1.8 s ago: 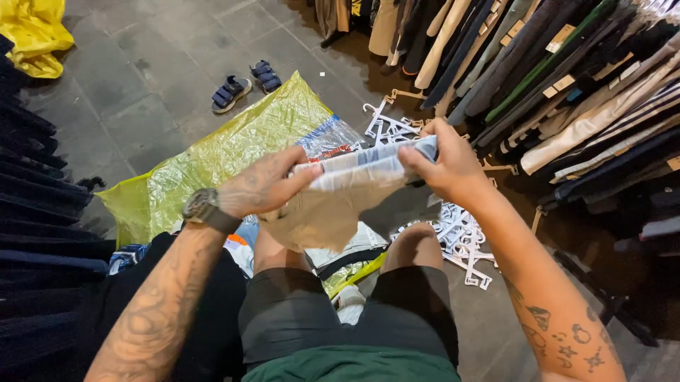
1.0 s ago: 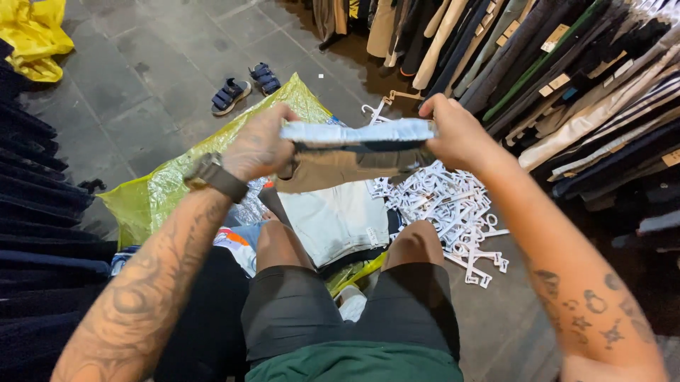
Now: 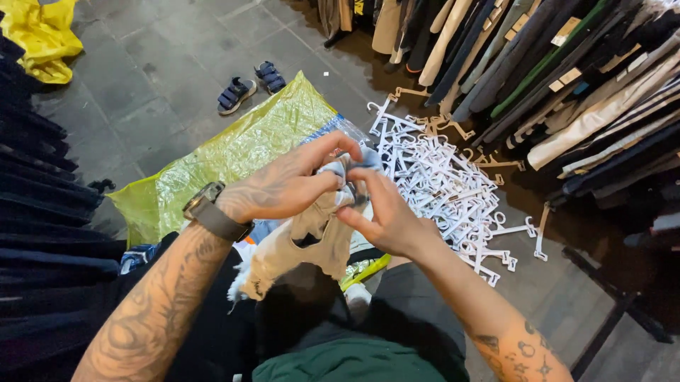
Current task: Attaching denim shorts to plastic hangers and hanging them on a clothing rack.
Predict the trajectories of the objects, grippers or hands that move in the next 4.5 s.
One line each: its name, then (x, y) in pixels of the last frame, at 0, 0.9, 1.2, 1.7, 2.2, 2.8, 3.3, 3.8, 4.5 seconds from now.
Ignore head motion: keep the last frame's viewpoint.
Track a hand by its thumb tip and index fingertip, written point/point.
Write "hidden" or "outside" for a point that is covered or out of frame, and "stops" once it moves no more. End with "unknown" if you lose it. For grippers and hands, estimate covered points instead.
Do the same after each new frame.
light blue ripped denim shorts: (313, 228) (378, 230) (358, 215) (353, 214) (361, 197) (355, 188) (353, 256) (357, 243) (359, 237)
left hand: (338, 178)/(366, 159) (368, 206)/(375, 210) (349, 176)/(340, 166) (364, 165)/(358, 167) (342, 181)/(347, 155) (297, 193)/(287, 170) (328, 308)/(334, 270) (381, 264)/(383, 262) (391, 269)/(363, 273)
right hand: (339, 215)/(346, 178) (383, 187)/(380, 194) (384, 191)/(385, 186) (351, 196)/(343, 194) (402, 166)/(387, 156) (421, 186)/(419, 173) (409, 297)/(417, 275) (400, 304)/(415, 280) (385, 280)/(387, 270)

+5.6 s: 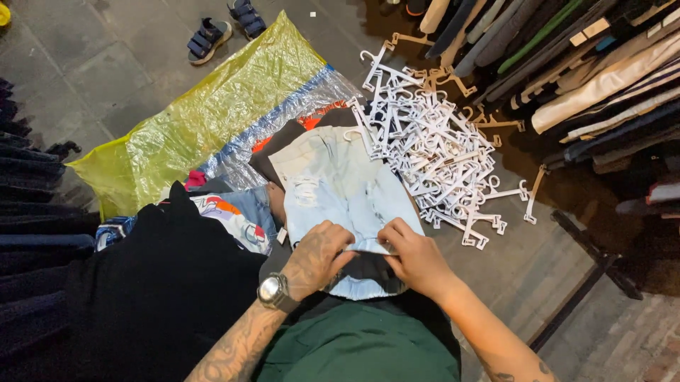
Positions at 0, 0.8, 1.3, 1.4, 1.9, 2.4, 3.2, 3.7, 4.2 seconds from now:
light blue ripped denim shorts: (351, 221) (347, 221) (345, 227) (349, 225) (366, 219) (355, 203) (361, 245) (366, 240) (353, 225)
left hand: (352, 255)/(351, 246) (344, 232)/(346, 224) (348, 235)/(342, 223) (354, 242)/(343, 223) (328, 204)/(337, 197) (305, 174)/(311, 163) (353, 218)/(350, 225) (346, 219)/(334, 206) (327, 213)/(337, 202)
right hand: (382, 254)/(383, 245) (366, 236)/(365, 220) (369, 222)/(372, 218) (365, 222)/(370, 220) (395, 219)/(392, 204) (398, 212)/(387, 188) (363, 254)/(367, 187) (362, 209)/(367, 203) (369, 213)/(355, 199)

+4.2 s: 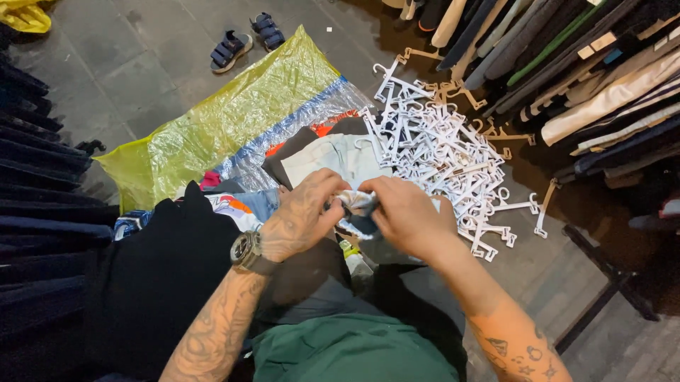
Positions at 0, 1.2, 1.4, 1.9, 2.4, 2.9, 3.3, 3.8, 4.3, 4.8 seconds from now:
light blue ripped denim shorts: (361, 218) (353, 198) (354, 205) (353, 181) (345, 171) (337, 188) (338, 203) (352, 156) (356, 239) (363, 245)
left hand: (336, 204)/(346, 195) (341, 184)/(346, 175) (341, 182)/(347, 177) (329, 181)/(330, 167) (341, 180)/(341, 172) (293, 174)/(290, 152) (286, 210)/(288, 202) (261, 147)/(254, 133) (290, 284)/(294, 265) (285, 308)/(305, 276)
right hand: (376, 207)/(364, 193) (363, 192)/(365, 181) (374, 185)/(367, 182) (384, 177)/(374, 178) (363, 184)/(356, 180) (380, 208)/(375, 179) (396, 202)/(388, 186) (448, 136)/(452, 114) (431, 307)/(415, 284) (432, 323)/(445, 313)

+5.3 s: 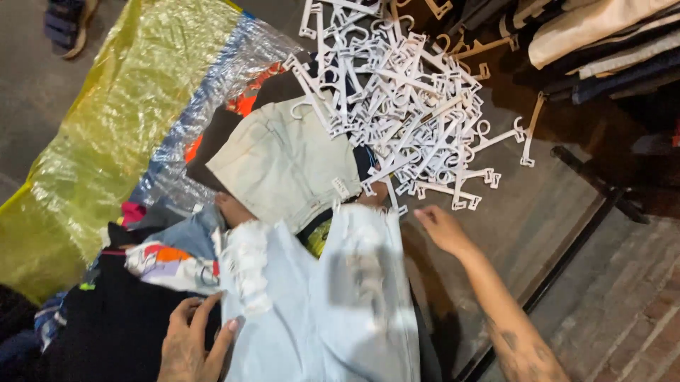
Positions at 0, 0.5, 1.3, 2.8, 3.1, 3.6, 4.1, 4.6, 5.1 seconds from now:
light blue ripped denim shorts: (319, 302) (307, 260) (313, 311) (322, 333) (321, 332) (326, 358) (321, 356) stops
white plastic clip hanger: (382, 175) (380, 166) (454, 179) outside outside (479, 376) outside outside outside
left hand: (232, 319)/(220, 295) (235, 285)/(207, 273) (184, 344)/(149, 310) outside outside outside outside outside outside
right hand: (417, 212)/(420, 216) (361, 178)/(371, 174) (467, 214)/(468, 199) outside outside (407, 362)/(409, 305) outside outside outside

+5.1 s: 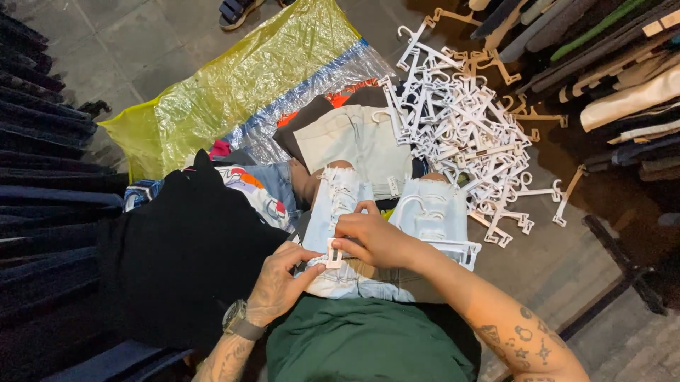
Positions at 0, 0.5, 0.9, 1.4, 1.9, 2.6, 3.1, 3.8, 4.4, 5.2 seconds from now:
light blue ripped denim shorts: (380, 255) (383, 251) (385, 243) (389, 242) (390, 239) (377, 238) (381, 245) (392, 255) stops
white plastic clip hanger: (406, 244) (397, 251) (396, 249) (402, 245) (399, 243) (384, 246) (399, 236) (392, 249) (387, 243) (386, 248)
left hand: (323, 267)/(322, 259) (314, 254)/(319, 256) (329, 247)/(329, 252) (336, 238)/(335, 252) (330, 239)/(329, 251) (461, 246)/(441, 248) (480, 243)/(459, 246) (472, 240)/(453, 243) (460, 232)/(441, 234) (462, 243)/(440, 242)
right hand: (333, 242)/(346, 250) (325, 247)/(336, 254) (358, 262)/(362, 251) (356, 260)/(354, 251) (362, 260)/(361, 268) (428, 288)/(426, 283) (450, 291)/(448, 279) (474, 282)/(464, 278) (477, 282)/(468, 274) (472, 275)/(470, 266)

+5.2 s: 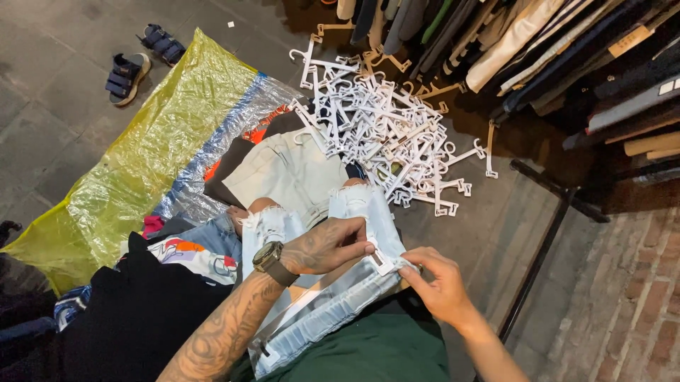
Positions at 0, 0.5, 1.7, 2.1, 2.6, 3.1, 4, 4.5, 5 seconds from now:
light blue ripped denim shorts: (324, 276) (327, 269) (330, 272) (327, 272) (326, 271) (326, 274) (322, 248) (310, 89) (340, 129)
white plastic clip hanger: (308, 278) (315, 279) (310, 282) (309, 284) (311, 287) (313, 284) (314, 221) outside outside
left hand: (374, 246)/(358, 252) (382, 247)/(373, 260) (374, 244)/(368, 258) (375, 245)/(372, 256) (378, 251)/(376, 257) (376, 251)/(373, 256) (221, 262)/(240, 258) outside unknown
right hand: (401, 269)/(398, 260) (395, 279)/(393, 271) (402, 276)/(399, 269) (396, 268)/(395, 265) (392, 258)/(396, 263) (391, 251)/(387, 260) (401, 210)/(405, 220) outside outside

